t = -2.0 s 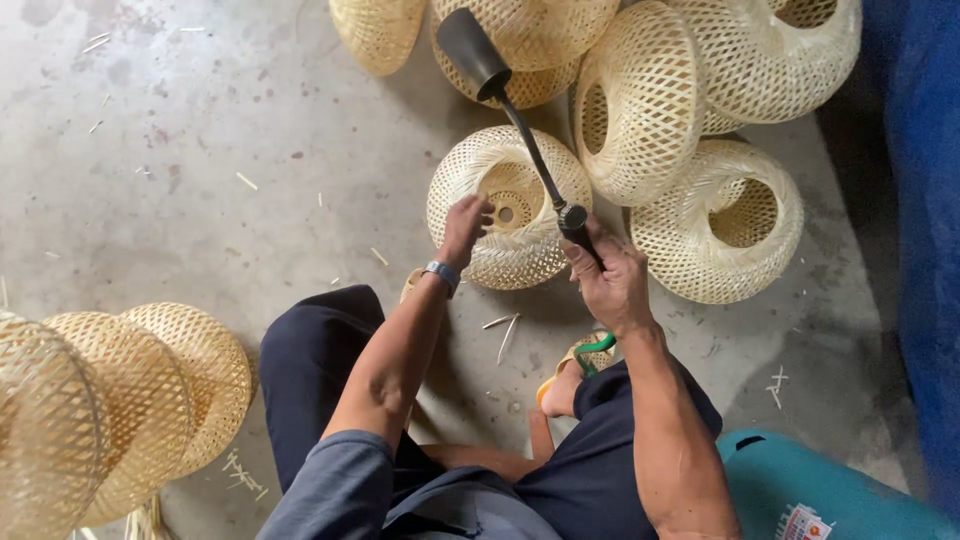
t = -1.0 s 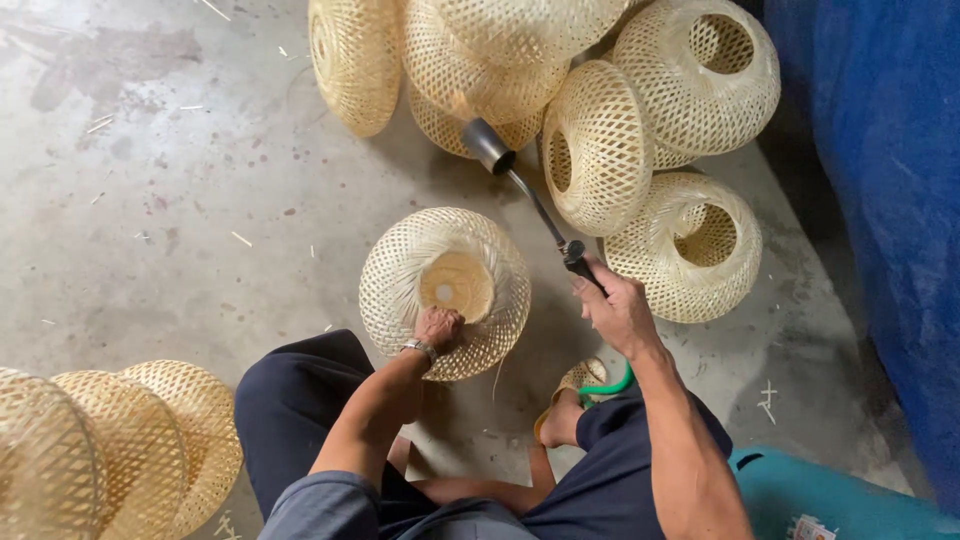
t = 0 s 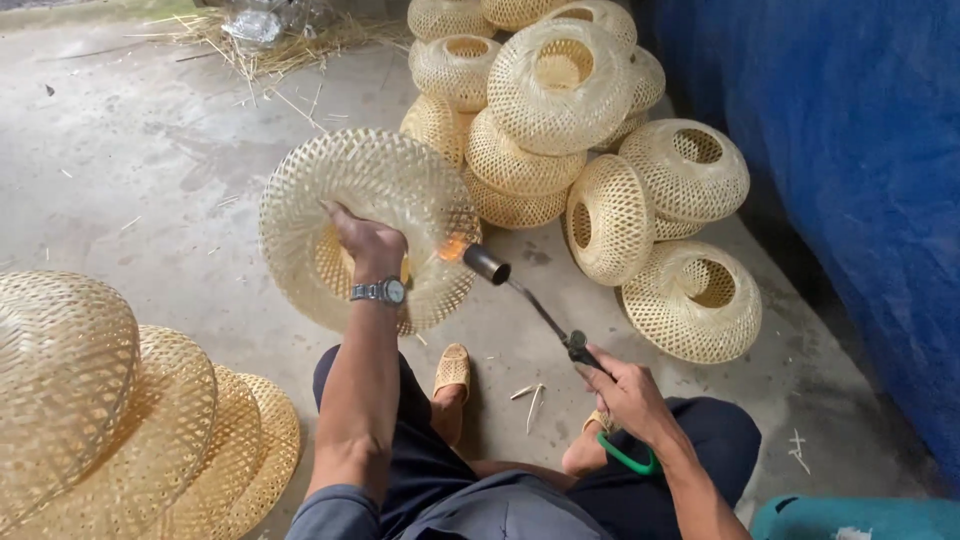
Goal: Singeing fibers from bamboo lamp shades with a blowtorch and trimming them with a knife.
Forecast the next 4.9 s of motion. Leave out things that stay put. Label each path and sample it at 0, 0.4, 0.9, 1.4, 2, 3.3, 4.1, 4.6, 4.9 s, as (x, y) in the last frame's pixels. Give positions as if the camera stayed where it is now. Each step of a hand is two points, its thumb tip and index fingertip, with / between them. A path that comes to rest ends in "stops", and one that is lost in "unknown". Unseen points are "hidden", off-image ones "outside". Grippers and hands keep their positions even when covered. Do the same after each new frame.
round woven bamboo lamp shade: (370, 229) (392, 187) (397, 176) (401, 154) (397, 195) (401, 174) (407, 148) (393, 165) (396, 170)
gas blowtorch with green hose: (550, 321) (570, 316) (573, 317) (580, 317) (576, 329) (582, 315) (598, 313) (578, 328) (575, 324)
left hand: (317, 196)/(341, 164) (339, 187)/(359, 162) (332, 182)/(357, 153) (330, 176)/(358, 143) (341, 192)/(359, 166) (347, 199)/(352, 175) (333, 180)/(357, 149) (330, 190)/(339, 155) (333, 193)/(351, 163)
right hand: (584, 372)/(584, 349) (599, 372)/(598, 351) (596, 370)/(591, 359) (607, 375)/(600, 354) (611, 388)/(599, 379) (614, 380)/(602, 370) (628, 372)/(612, 360) (619, 386)/(606, 365) (616, 384)/(606, 361)

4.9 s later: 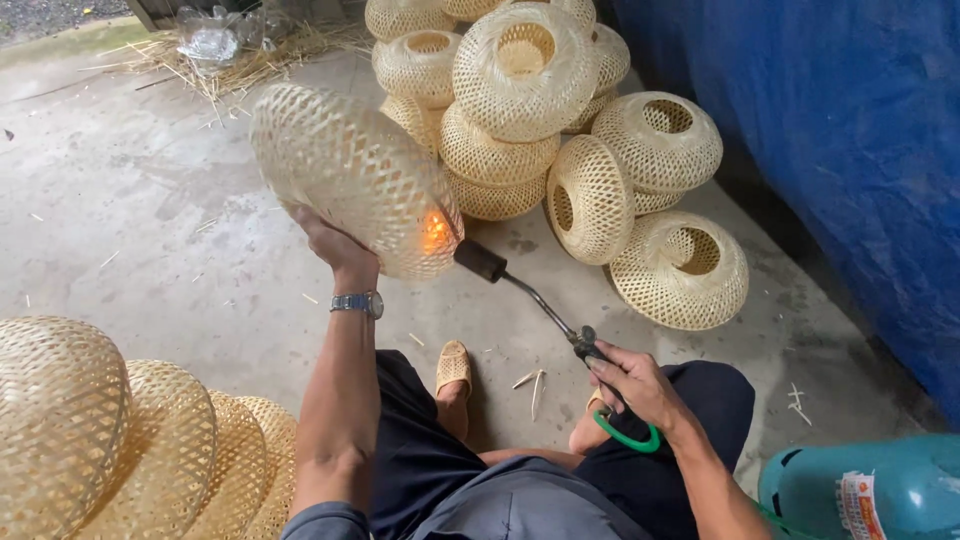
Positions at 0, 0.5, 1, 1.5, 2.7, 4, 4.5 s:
round woven bamboo lamp shade: (357, 180) (367, 189) (377, 177) (373, 170) (364, 208) (361, 202) (360, 226)
gas blowtorch with green hose: (552, 312) (584, 291) (616, 269) (601, 267) (568, 294) (557, 307) (551, 317)
left hand: (295, 209)/(312, 178) (286, 210)/(318, 172) (270, 221)/(327, 172) (269, 220)/(334, 170) (305, 219)/(330, 191) (306, 234)/(312, 208) (306, 238)/(305, 218)
right hand: (598, 365)/(587, 344) (633, 355)/(623, 363) (660, 346)/(648, 347) (644, 340)/(633, 336) (611, 351)/(611, 361) (605, 356)/(595, 344) (602, 366)/(590, 366)

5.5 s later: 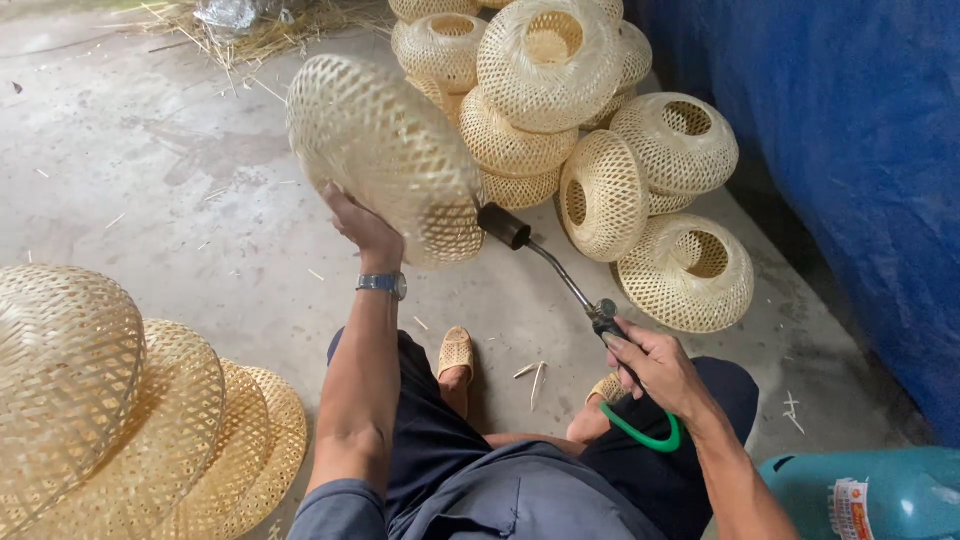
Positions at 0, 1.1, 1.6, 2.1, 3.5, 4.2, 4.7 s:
round woven bamboo lamp shade: (386, 159) (375, 166) (380, 153) (365, 146) (387, 189) (383, 189) (396, 201)
gas blowtorch with green hose: (571, 283) (568, 295) (579, 297) (581, 283) (572, 297) (569, 285) (594, 279)
left hand: (322, 186)/(335, 158) (324, 196)/(331, 169) (295, 174)/(342, 140) (311, 189)/(325, 156) (334, 202)/(344, 180) (339, 203)/(355, 209) (343, 195)/(364, 181)
right hand: (613, 342)/(603, 325) (619, 350)/(611, 337) (626, 355)/(624, 367) (623, 343)/(614, 324) (612, 352)/(607, 330) (621, 338)/(614, 313) (638, 329)/(622, 321)

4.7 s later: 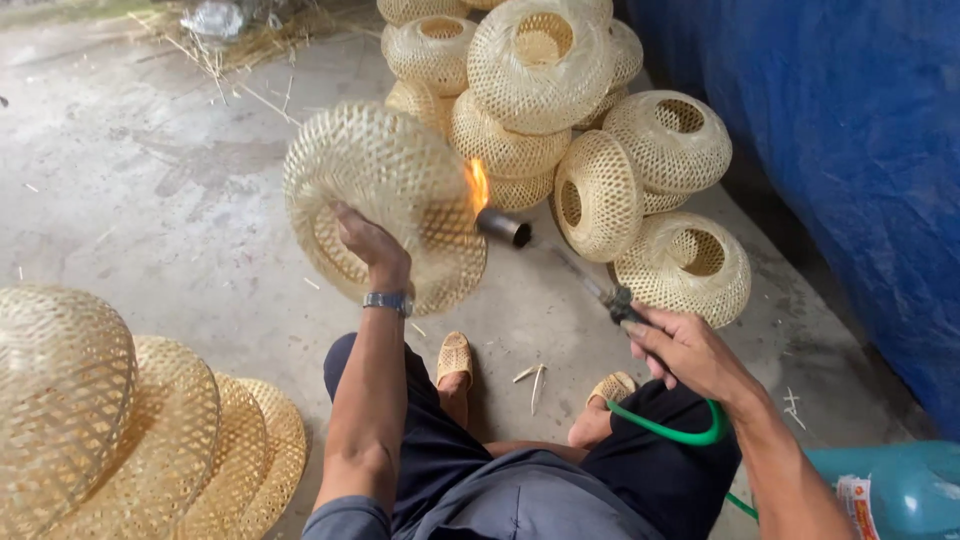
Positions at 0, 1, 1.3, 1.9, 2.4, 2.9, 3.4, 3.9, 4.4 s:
round woven bamboo lamp shade: (386, 207) (389, 188) (397, 187) (412, 179) (422, 185) (458, 203) (437, 193) (448, 188) (474, 203)
gas blowtorch with green hose: (586, 279) (620, 237) (641, 218) (663, 192) (658, 172) (611, 142) (677, 156) (617, 179) (550, 216)
left hand: (331, 203)/(353, 187) (439, 236)/(411, 225) (447, 251)/(420, 227) (457, 278)/(442, 247) (460, 290)/(449, 267) (460, 296)/(463, 288) (439, 291)/(451, 270) (451, 282)/(459, 271) (508, 279)/(521, 243)
right hand: (633, 328)/(617, 320) (670, 287)/(651, 282) (681, 267)/(681, 280) (722, 234)/(707, 239) (715, 210)/(718, 234) (676, 179)/(668, 177) (737, 194)/(734, 192) (678, 228)/(677, 224) (591, 281)/(607, 238)

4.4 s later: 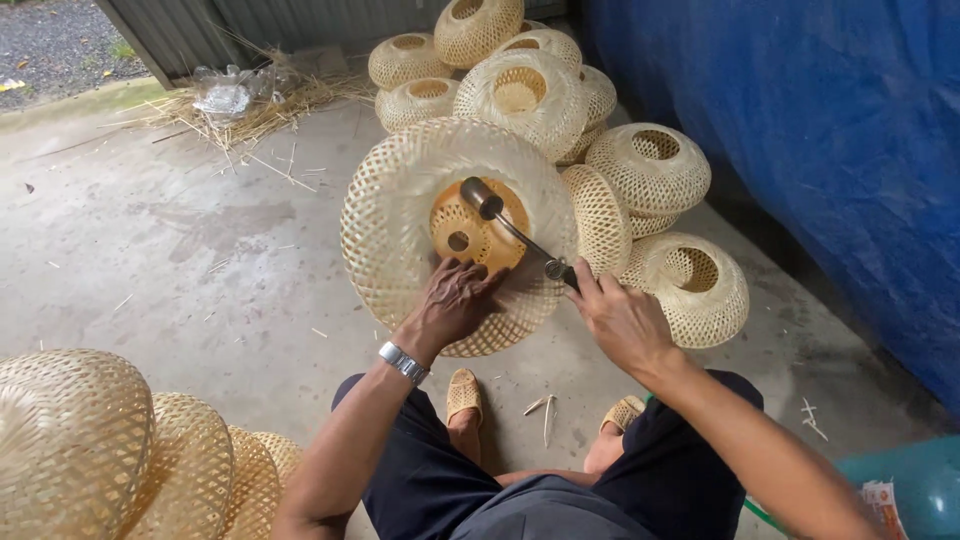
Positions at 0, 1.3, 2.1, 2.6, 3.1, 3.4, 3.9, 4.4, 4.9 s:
round woven bamboo lamp shade: (458, 235) (452, 176) (471, 176) (498, 178) (538, 192) (544, 198) (561, 209) (550, 238) (505, 270)
gas blowtorch with green hose: (528, 241) (552, 249) (531, 228) (552, 272) (541, 274) (545, 266) (551, 271) (560, 255) (563, 251)
left hand: (496, 303)/(504, 268) (475, 287)/(478, 277) (480, 287)/(497, 263) (469, 291)/(490, 275) (481, 301)/(488, 291) (487, 310)/(506, 287) (499, 310)/(517, 299) (519, 324)/(526, 302) (525, 308)/(523, 280)
right hand: (571, 298)/(582, 258) (580, 281)/(604, 278) (567, 274)/(578, 240) (578, 300)/(599, 289) (577, 304)/(576, 281) (581, 299)/(576, 289) (583, 302)/(586, 286) (590, 297)/(588, 285) (588, 304)/(601, 272)

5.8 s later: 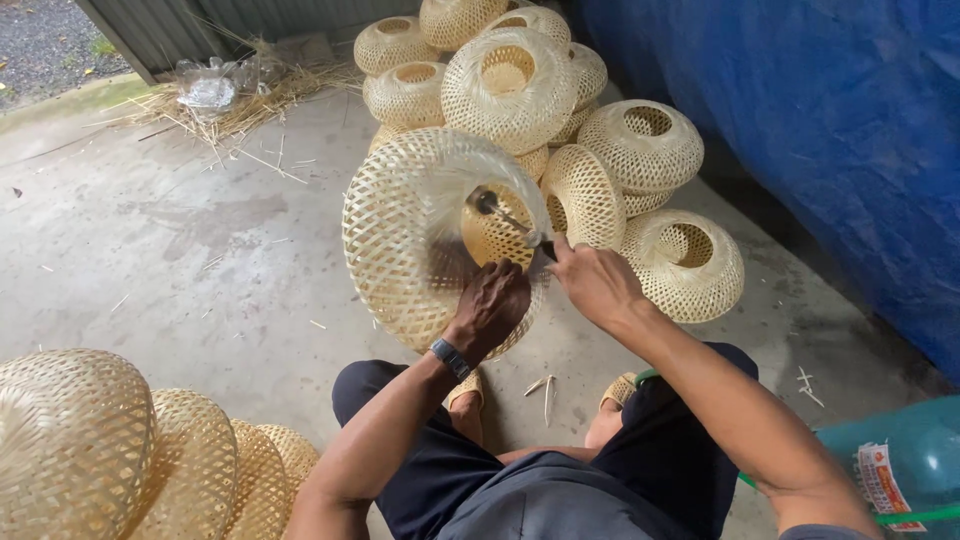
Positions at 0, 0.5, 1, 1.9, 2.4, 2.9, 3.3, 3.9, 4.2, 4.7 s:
round woven bamboo lamp shade: (446, 243) (455, 218) (462, 214) (437, 191) (444, 187) (457, 172) (457, 169) (464, 168) (482, 170) (503, 177)
gas blowtorch with green hose: (522, 228) (538, 225) (535, 237) (543, 223) (545, 211) (535, 222) (524, 196) (545, 207) (521, 237) (533, 258)
left hand: (522, 298)/(517, 291) (508, 301)/(513, 284) (508, 301)/(515, 281) (487, 291)/(484, 293) (485, 294)/(483, 286) (471, 291)/(470, 287) (474, 285)/(495, 264) (480, 291)/(500, 268) (496, 287)/(483, 285) (487, 305)/(513, 283)
right hand: (549, 268)/(559, 231) (562, 259)/(582, 247) (566, 274)/(576, 250) (562, 251)/(581, 243) (559, 241)/(578, 221) (569, 252)/(579, 242) (560, 235)/(573, 215) (584, 239)/(599, 220) (553, 266)/(573, 247) (573, 278)/(571, 281)

